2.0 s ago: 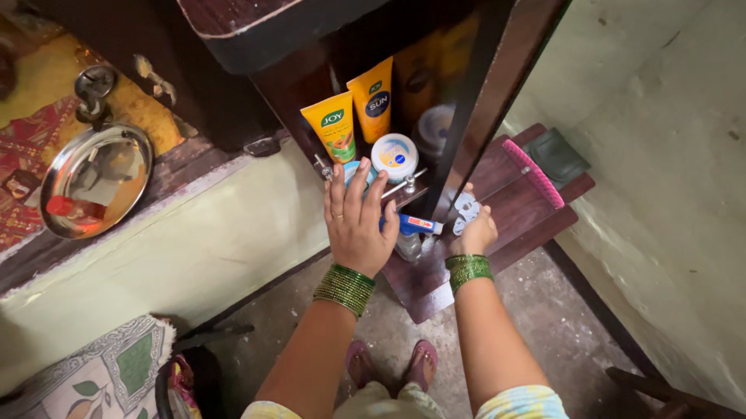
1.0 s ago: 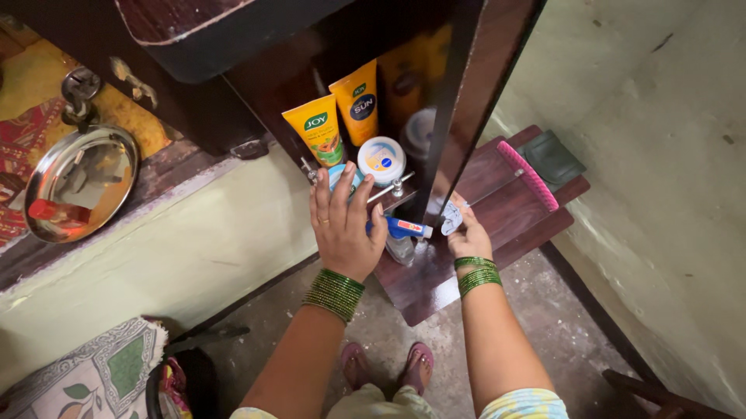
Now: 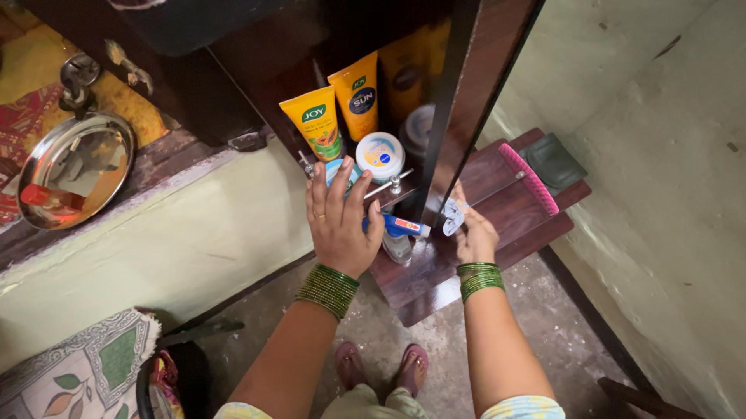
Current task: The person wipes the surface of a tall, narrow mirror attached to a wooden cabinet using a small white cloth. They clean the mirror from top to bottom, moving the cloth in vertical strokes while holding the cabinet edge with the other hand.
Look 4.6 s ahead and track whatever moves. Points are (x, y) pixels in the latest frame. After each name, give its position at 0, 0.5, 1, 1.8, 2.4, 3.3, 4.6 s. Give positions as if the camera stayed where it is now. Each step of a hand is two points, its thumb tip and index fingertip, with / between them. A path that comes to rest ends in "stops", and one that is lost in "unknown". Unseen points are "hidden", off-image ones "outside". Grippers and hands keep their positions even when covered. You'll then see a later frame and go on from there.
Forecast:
left hand: (374, 203)/(366, 173) (371, 202)/(364, 173) (374, 202)/(367, 173) (373, 201)/(367, 173) (372, 201)/(366, 172) (373, 203)/(369, 174) (432, 239)/(439, 207)
right hand: (465, 211)/(463, 205) (463, 216)/(463, 212) (468, 221)/(470, 216) (464, 208)/(467, 204) (465, 207)/(470, 207) (464, 216)/(467, 212) (467, 196)/(469, 192)

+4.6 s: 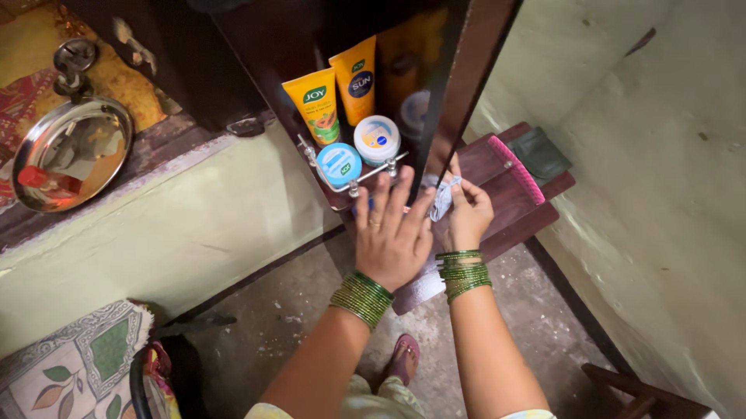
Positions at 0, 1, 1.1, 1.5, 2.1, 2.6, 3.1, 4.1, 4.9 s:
small white cloth: (443, 198) (460, 186) (459, 190) (459, 183) (454, 192) (449, 194) (448, 196) (440, 234) (482, 188)
left hand: (423, 220)/(430, 189) (430, 214)/(456, 177) (430, 212)/(456, 175) (429, 215)/(452, 179) (421, 213)/(449, 180) stops
right hand: (457, 186)/(459, 182) (469, 174)/(472, 172) (468, 176)/(471, 174) (470, 173)/(474, 169) (465, 181)/(471, 178) (462, 182)/(467, 176) (462, 184)/(464, 178) (449, 223)/(451, 218) (497, 178)/(498, 173)

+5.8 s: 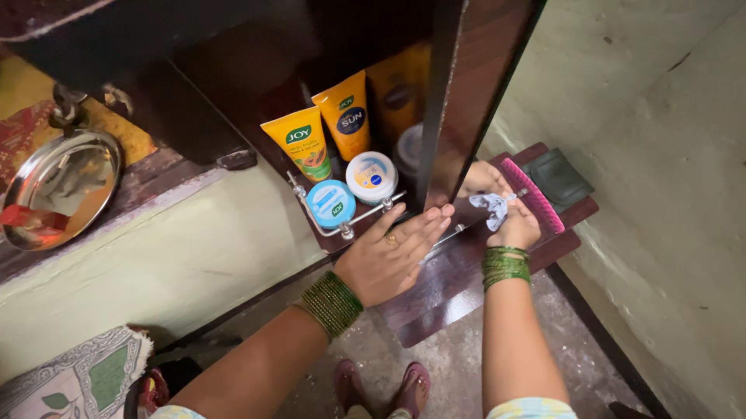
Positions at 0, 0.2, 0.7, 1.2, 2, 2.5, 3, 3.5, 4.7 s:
small white cloth: (495, 209) (500, 207) (526, 188) (487, 225) (476, 272) (426, 285) (425, 296) (458, 267) hidden
left hand: (418, 267)/(445, 217) (416, 268)/(443, 217) (416, 267)/(445, 218) (416, 270)/(443, 218) (426, 315)/(427, 273) (409, 322)/(399, 276) (421, 310)/(419, 294) (447, 301)/(438, 294) unknown
right hand: (511, 198)/(510, 197) (513, 203)/(511, 200) (540, 184)/(537, 179) (499, 220)/(497, 215) (478, 258)/(475, 248) (431, 277)/(434, 267) (434, 275)/(423, 270) (454, 266)/(460, 246) unknown

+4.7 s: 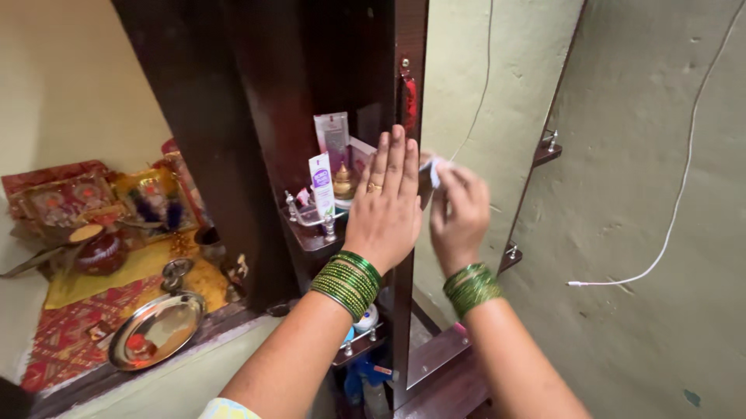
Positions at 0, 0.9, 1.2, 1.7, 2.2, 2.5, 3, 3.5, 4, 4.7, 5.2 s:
small white cloth: (437, 171) (503, 186) (440, 196) (487, 176) (483, 154) (423, 162) (519, 142) (431, 201) (472, 230) (436, 254) (442, 237)
right hand: (443, 186)/(443, 167) (509, 186)/(515, 171) (447, 221)/(446, 194) (493, 188)/(495, 165) (490, 157)/(496, 138) (440, 181)/(432, 149) (528, 139)/(537, 124) (438, 223)/(438, 199) (476, 236)/(482, 219) (441, 267)/(445, 248) (449, 256)/(447, 232)

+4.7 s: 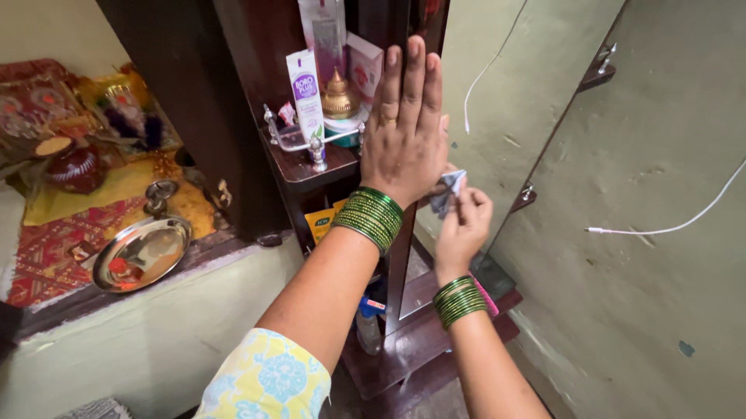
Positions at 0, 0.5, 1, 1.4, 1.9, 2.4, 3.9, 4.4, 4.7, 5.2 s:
small white cloth: (450, 191) (459, 172) (453, 193) (415, 220) (500, 204) (476, 183) (456, 62) outside outside outside
left hand: (443, 117)/(426, 60) (445, 118)/(427, 58) (447, 120)/(433, 63) (449, 122)/(434, 69) (450, 124)/(436, 67) (449, 122)/(431, 67) (432, 130)/(433, 58) (457, 93)/outside outside outside
right hand: (454, 205)/(461, 185) (465, 194)/(467, 167) (462, 213)/(464, 186) (422, 237)/(420, 212) (504, 206)/(513, 195) (478, 188)/(489, 172) (472, 94)/(471, 49) outside outside outside

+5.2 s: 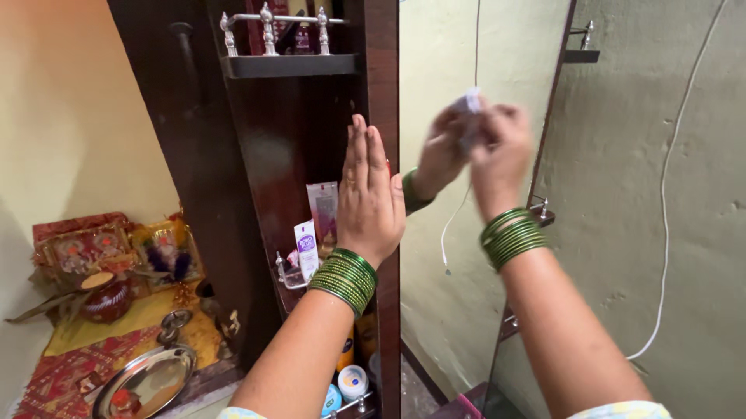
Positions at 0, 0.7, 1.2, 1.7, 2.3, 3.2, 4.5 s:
small white cloth: (471, 116) (411, 84) (418, 9) (395, 93) (427, 186) (431, 89) (529, 20)
right hand: (478, 133)/(479, 100) (427, 105)/(418, 68) outside (414, 111)/(394, 88) (436, 194)/(426, 183) (453, 112)/(428, 85) (549, 42)/(536, 3)

